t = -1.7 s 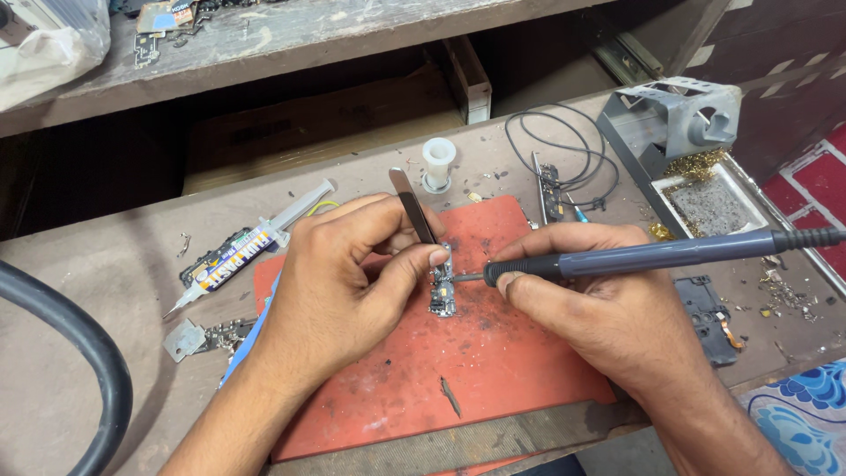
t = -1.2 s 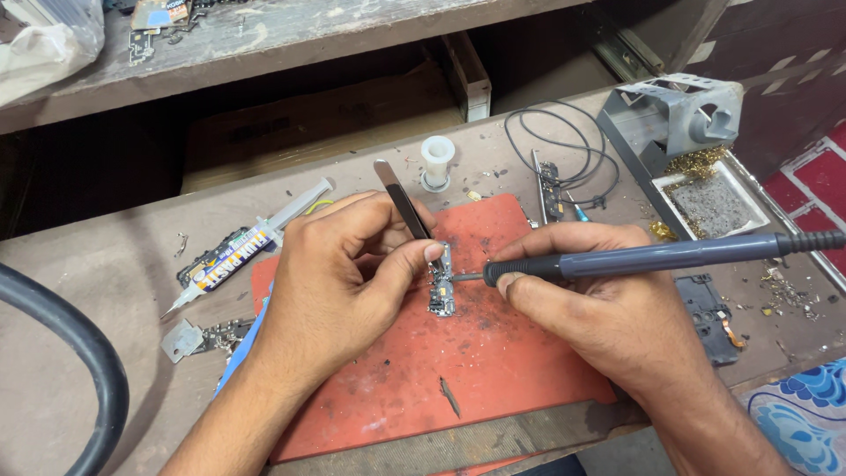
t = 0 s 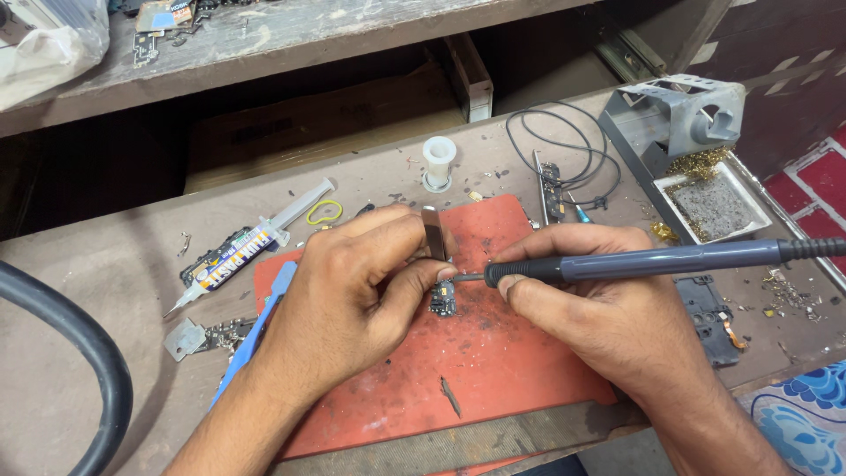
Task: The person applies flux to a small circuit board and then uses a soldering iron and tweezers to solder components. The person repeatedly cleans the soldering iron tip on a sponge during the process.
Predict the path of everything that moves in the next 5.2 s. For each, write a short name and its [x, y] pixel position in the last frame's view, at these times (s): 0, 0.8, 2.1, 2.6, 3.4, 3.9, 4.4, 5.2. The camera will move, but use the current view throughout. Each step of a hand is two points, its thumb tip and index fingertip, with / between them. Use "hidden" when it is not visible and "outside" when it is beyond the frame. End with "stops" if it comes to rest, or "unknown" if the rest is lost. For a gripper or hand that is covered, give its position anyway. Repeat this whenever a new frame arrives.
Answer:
blue soldering iron: [634, 263] [640, 266] [638, 269] [638, 269] [638, 271] [637, 278] stops
black tweezers with silver end: [435, 238] [444, 235] [398, 201] [396, 202] [405, 205] stops
left hand: [442, 272]/[418, 264] [447, 267]/[410, 264] [420, 229]/[420, 203] [419, 233]/[419, 212] [421, 240]/[428, 218] stops

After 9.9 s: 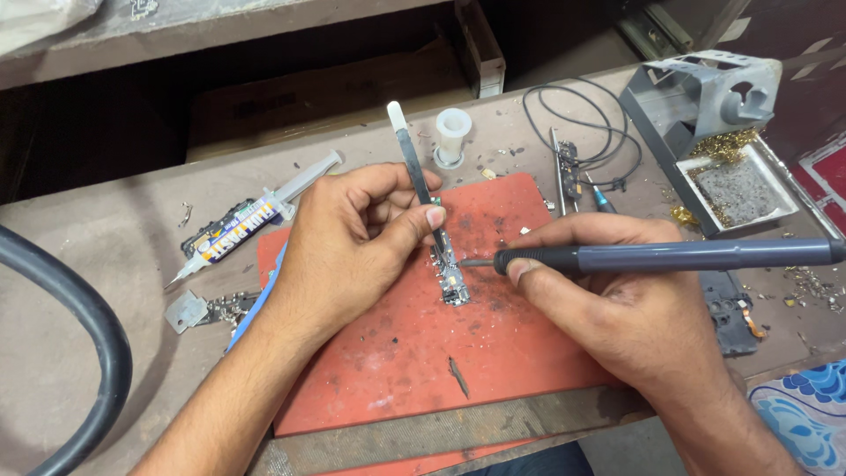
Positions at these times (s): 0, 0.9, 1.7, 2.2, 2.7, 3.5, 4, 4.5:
blue soldering iron: [654, 257] [653, 258] [632, 179] [622, 172] [613, 166] stops
right hand: [521, 269]/[517, 254] [523, 271]/[520, 256] [529, 210]/[514, 205] [535, 234]/[520, 217] [526, 231]/[518, 226] stops

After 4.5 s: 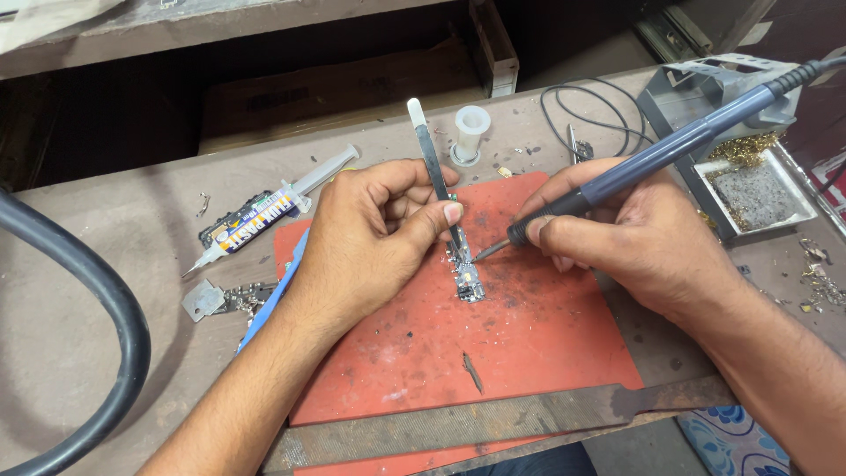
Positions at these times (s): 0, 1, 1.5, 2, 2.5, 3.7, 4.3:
right hand: [540, 232]/[530, 228] [530, 217]/[529, 225] [530, 228]/[526, 230] stops

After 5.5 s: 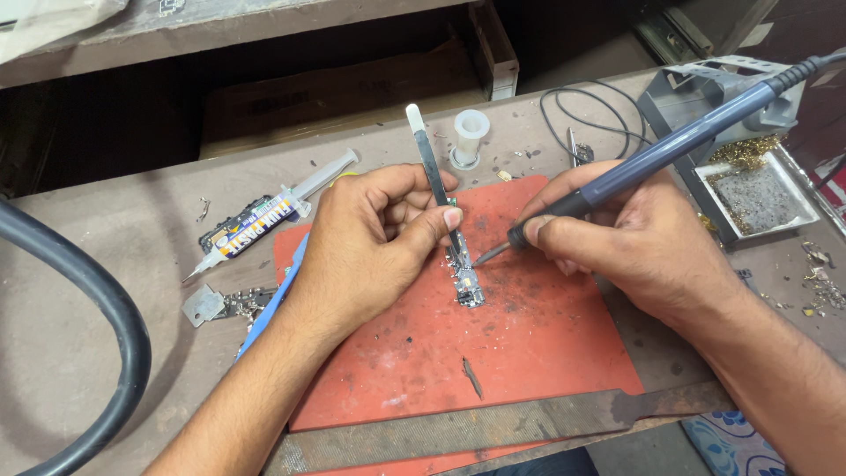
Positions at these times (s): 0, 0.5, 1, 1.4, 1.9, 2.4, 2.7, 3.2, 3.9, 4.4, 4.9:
blue soldering iron: [632, 169] [632, 168] [632, 168] [635, 165] [637, 167] [635, 168] [634, 167] [626, 170] [616, 180] [615, 183] [620, 186]

